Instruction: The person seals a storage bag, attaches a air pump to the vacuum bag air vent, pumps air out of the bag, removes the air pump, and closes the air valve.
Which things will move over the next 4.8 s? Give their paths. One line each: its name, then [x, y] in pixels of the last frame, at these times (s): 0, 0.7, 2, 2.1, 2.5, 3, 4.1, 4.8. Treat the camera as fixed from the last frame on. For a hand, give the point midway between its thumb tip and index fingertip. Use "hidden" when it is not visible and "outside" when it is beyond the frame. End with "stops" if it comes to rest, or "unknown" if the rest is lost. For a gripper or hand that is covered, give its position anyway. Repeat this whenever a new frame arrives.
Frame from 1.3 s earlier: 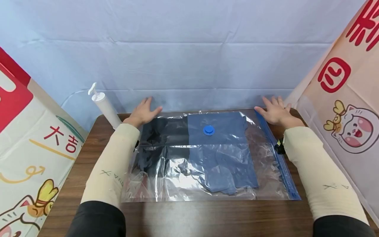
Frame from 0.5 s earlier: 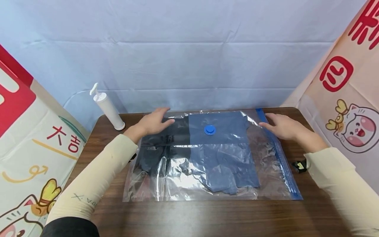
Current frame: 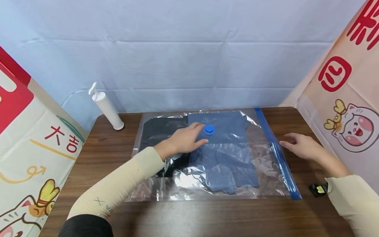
clear vacuum storage bag with blue zip and clothes inside: [207, 155] [207, 155] [207, 153] [207, 153] [199, 152] [188, 150] [186, 149] [185, 149]
left hand: [211, 132] [232, 165] [230, 167] unknown
right hand: [287, 138] [287, 153] [281, 146] [277, 143] [253, 136] [218, 131] [203, 140] [194, 149]

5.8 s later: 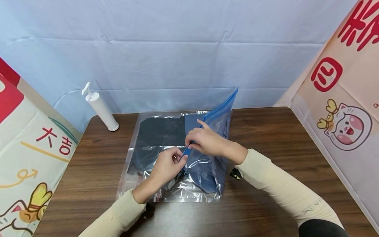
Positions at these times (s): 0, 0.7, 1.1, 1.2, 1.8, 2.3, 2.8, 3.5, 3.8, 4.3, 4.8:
right hand: [192, 148] [192, 153] [192, 156] [192, 156] [192, 154] [193, 149] stops

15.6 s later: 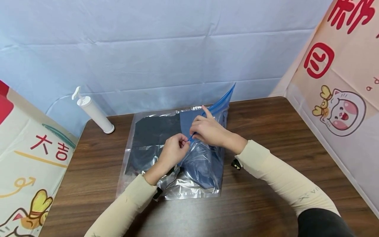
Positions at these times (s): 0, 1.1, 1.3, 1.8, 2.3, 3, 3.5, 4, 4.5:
left hand: [193, 143] [195, 138] [195, 139] [194, 139] [194, 136] [193, 138] [197, 133] stops
right hand: [197, 136] [199, 133] [198, 133] [198, 132] [198, 130] [200, 128] stops

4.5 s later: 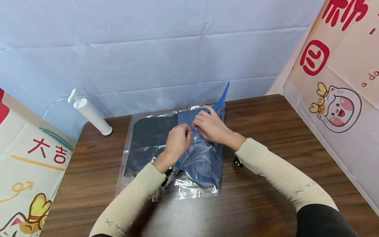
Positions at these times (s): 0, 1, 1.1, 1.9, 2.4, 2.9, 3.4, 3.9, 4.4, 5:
left hand: [195, 133] [196, 131] [196, 130] [195, 131] [199, 128] [200, 127] [200, 131] [202, 128] stops
right hand: [199, 127] [201, 125] [201, 124] [202, 121] stops

